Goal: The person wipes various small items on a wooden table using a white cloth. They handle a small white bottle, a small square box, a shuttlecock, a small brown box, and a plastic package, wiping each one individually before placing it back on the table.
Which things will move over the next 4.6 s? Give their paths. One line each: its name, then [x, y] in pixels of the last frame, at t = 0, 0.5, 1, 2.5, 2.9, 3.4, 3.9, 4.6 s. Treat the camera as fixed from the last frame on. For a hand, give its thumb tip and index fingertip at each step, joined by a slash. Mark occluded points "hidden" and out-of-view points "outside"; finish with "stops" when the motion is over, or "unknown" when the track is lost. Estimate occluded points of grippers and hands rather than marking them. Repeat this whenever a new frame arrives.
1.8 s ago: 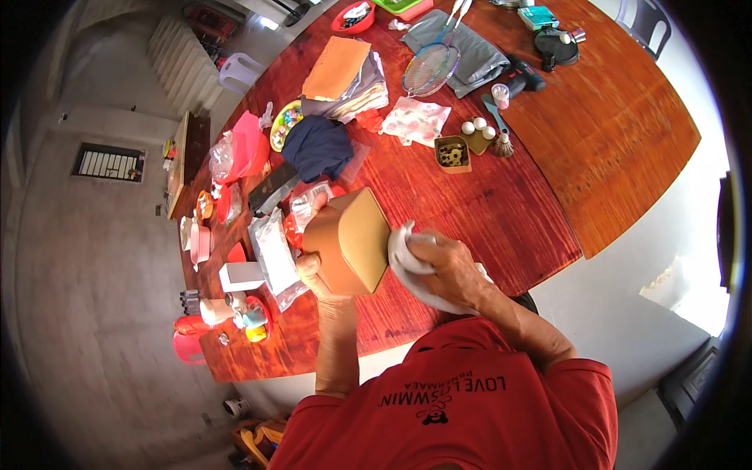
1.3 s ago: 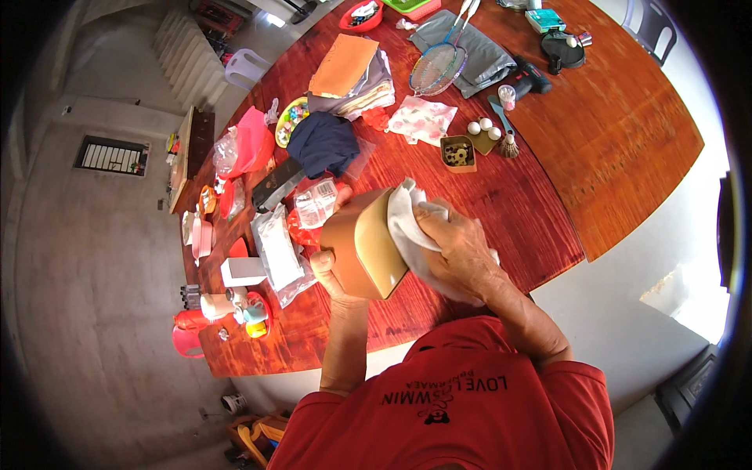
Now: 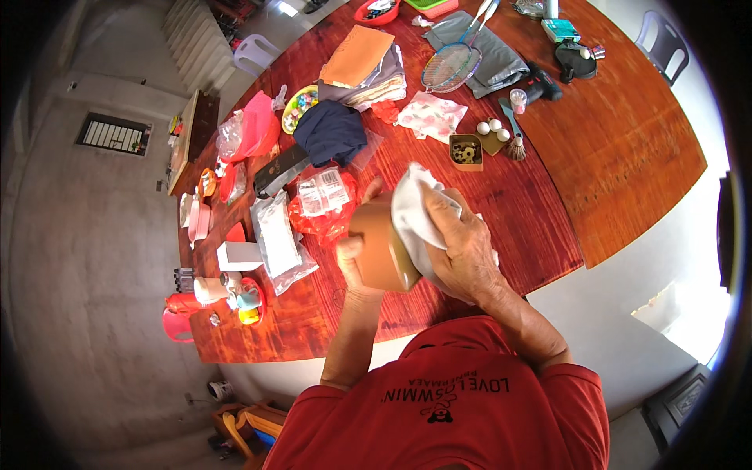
brown square box: [383, 246] [400, 262] [424, 251] [427, 241] [408, 220] [419, 224] [434, 202] [434, 162]
white cloth: [418, 220] [426, 226] [456, 238] [466, 224] [446, 224] [448, 284] [484, 281] [518, 251]
left hand: [355, 243]/[377, 185] [428, 285]/[383, 196] [413, 276]/[397, 193] [410, 211]/[419, 208] [386, 203]/[411, 199] [398, 228]/[415, 221] [431, 221]/[437, 219] [435, 185]/[429, 186]
right hand: [418, 235]/[419, 185] [417, 250]/[414, 224] [431, 199]/[420, 195] [440, 224]/[437, 198] [433, 230]/[441, 206] [445, 252]/[442, 257] [474, 254]/[477, 259] [510, 228]/[510, 233]

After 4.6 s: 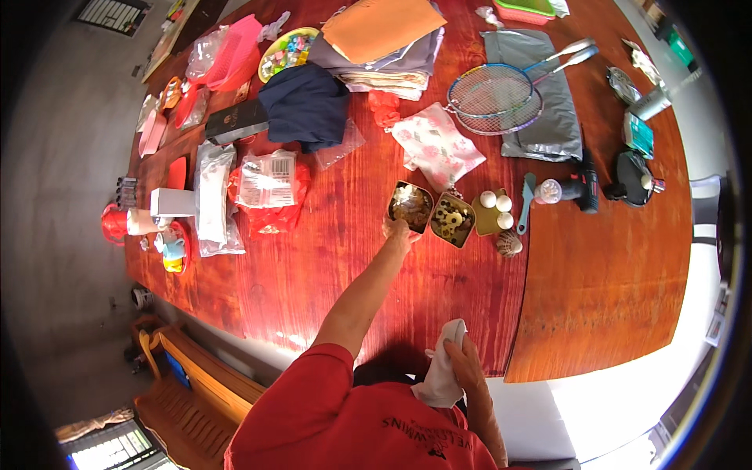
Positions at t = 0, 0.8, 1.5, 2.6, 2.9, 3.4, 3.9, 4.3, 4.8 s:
white cloth: [443, 368] [419, 363] [345, 367] [277, 294] [254, 297] [282, 323] [244, 325] [272, 320] [270, 387]
clear plastic package with printed labels: [267, 179] [267, 179] [262, 182] [225, 325] [219, 332] [237, 357] [244, 362] [241, 358] [212, 357]
left hand: [402, 219]/[394, 213] [356, 237]/[357, 236] [272, 192]/[273, 190] [240, 292]/[269, 285] [235, 297]/[263, 283] [242, 310]/[276, 295] [245, 314]/[273, 293] [245, 309]/[277, 296] [213, 312]/[250, 298]
right hand: [449, 341]/[447, 342] [421, 336]/[420, 333] [350, 345]/[355, 343] [271, 297]/[267, 279] [258, 310]/[242, 289] [291, 343]/[270, 315] [251, 332]/[230, 317] [278, 331]/[266, 313] [276, 391]/[255, 377]

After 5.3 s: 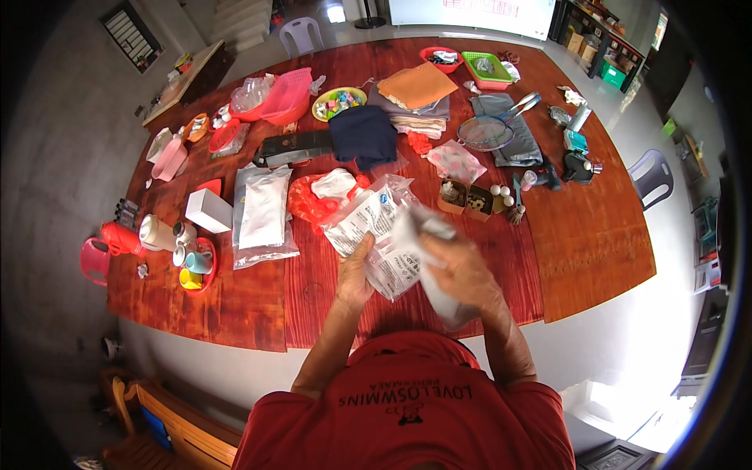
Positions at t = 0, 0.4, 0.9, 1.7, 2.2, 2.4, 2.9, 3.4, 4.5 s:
white cloth: [429, 253] [455, 257] [476, 265] [426, 264] [405, 272] [422, 231] [404, 287] [401, 263] [436, 262]
clear plastic package with printed labels: [378, 236] [386, 245] [373, 232] [388, 230] [399, 236] [410, 261] [401, 245] [399, 240] [397, 264]
left hand: [370, 236]/[374, 225] [369, 241]/[375, 226] [350, 231]/[366, 218] [363, 232]/[383, 222] [366, 239]/[391, 238] [383, 240]/[408, 239] [358, 235]/[405, 241] [358, 234]/[397, 229] [426, 289]/[418, 262]
right hand: [429, 254]/[414, 228] [443, 240]/[437, 227] [471, 255]/[465, 236] [424, 284]/[412, 259] [413, 275]/[403, 257] [419, 241]/[414, 222] [416, 290]/[396, 276] [400, 285]/[394, 269] [438, 280]/[433, 271]

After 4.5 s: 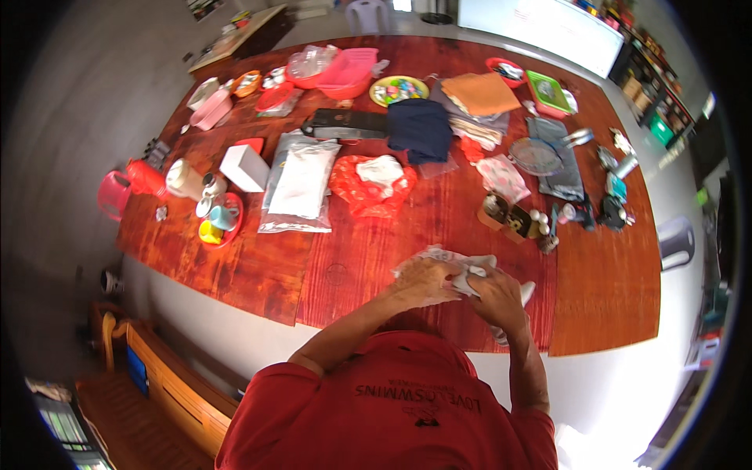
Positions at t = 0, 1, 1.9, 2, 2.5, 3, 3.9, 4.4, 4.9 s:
white cloth: [476, 275] [449, 252] [447, 260] [447, 259] [499, 251] [464, 283] [507, 248] [474, 304] [470, 261]
clear plastic package with printed labels: [437, 268] [469, 261] [453, 250] [444, 248] [428, 241] [417, 237] [446, 270] [421, 255] [438, 282]
left hand: [460, 299]/[457, 270] [443, 259]/[445, 248] [423, 243]/[439, 243] [422, 240]/[438, 240] [405, 225]/[425, 223] [396, 224]/[419, 222] [442, 250]/[453, 254] [411, 230]/[425, 234] [429, 256]/[443, 259]
right hand: [474, 293]/[470, 283] [438, 274]/[433, 253] [453, 284]/[449, 262] [450, 282]/[447, 257] [492, 275]/[496, 249] [471, 304]/[464, 289] [498, 268]/[500, 243] [471, 313]/[469, 298] [466, 278]/[473, 257]

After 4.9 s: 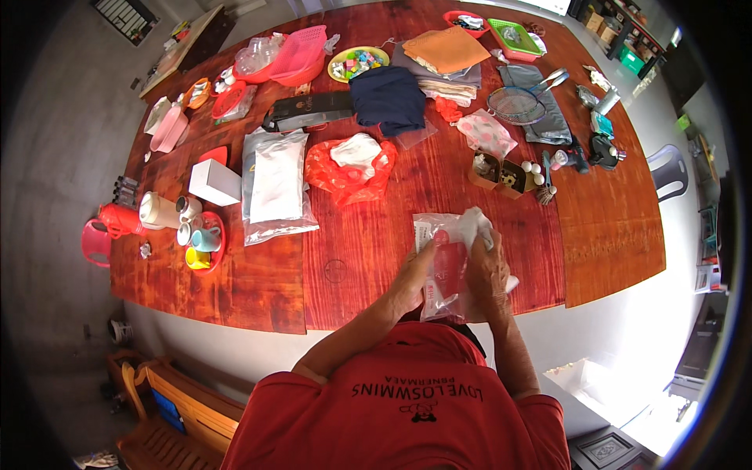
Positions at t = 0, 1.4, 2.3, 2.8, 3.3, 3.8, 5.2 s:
white cloth: [476, 235] [469, 236] [495, 266] [490, 269] [467, 271] [412, 295] [388, 270]
clear plastic package with printed labels: [447, 266] [453, 238] [367, 149] [366, 166] [369, 157] stops
flat white plastic package: [277, 177] [277, 177] [277, 177] [277, 177] [277, 177] [278, 177] [367, 268]
left hand: [433, 240]/[447, 239] [439, 217]/[452, 221] [372, 165]/[385, 144] [384, 187]/[388, 163] [307, 207]/[296, 216] [278, 202]/[287, 208] [373, 306]/[347, 283]
right hand: [475, 253]/[478, 230] [472, 256]/[465, 229] [499, 269]/[494, 266] [490, 274]/[491, 269] [465, 273]/[467, 269] [408, 296]/[414, 295] [382, 292]/[376, 272]

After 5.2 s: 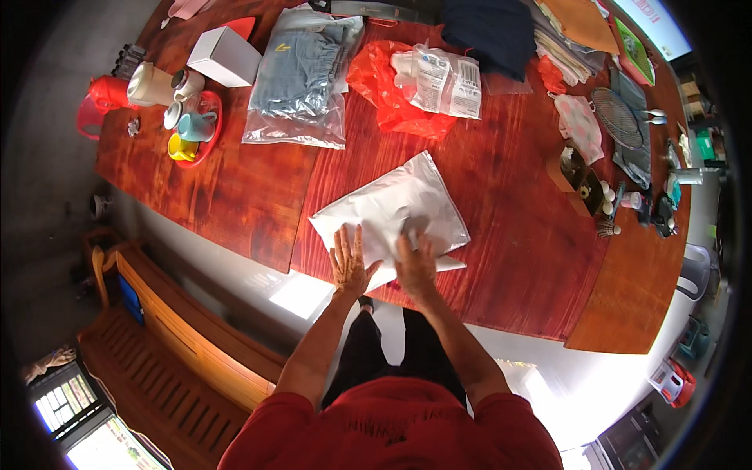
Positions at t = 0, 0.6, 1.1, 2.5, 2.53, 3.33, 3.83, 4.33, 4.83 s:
white cloth: [415, 234] [418, 191] [454, 172] [348, 202] [355, 198] [367, 251] [478, 244] [502, 247] [502, 247]
left hand: [378, 264]/[358, 228] [388, 269]/[365, 231] [388, 268]/[365, 231] [362, 265]/[341, 229] [364, 264]/[341, 228] [366, 264]/[338, 227] [364, 264]/[338, 228] [372, 205]/[366, 191] [417, 161]/[419, 160]
right hand: [398, 256]/[400, 231] [404, 206]/[400, 185] [449, 187]/[450, 163] [356, 217]/[346, 198] [365, 211]/[355, 192] [373, 263]/[368, 247] [476, 249]/[471, 228] [420, 161]/[427, 155] [419, 166]/[421, 165]

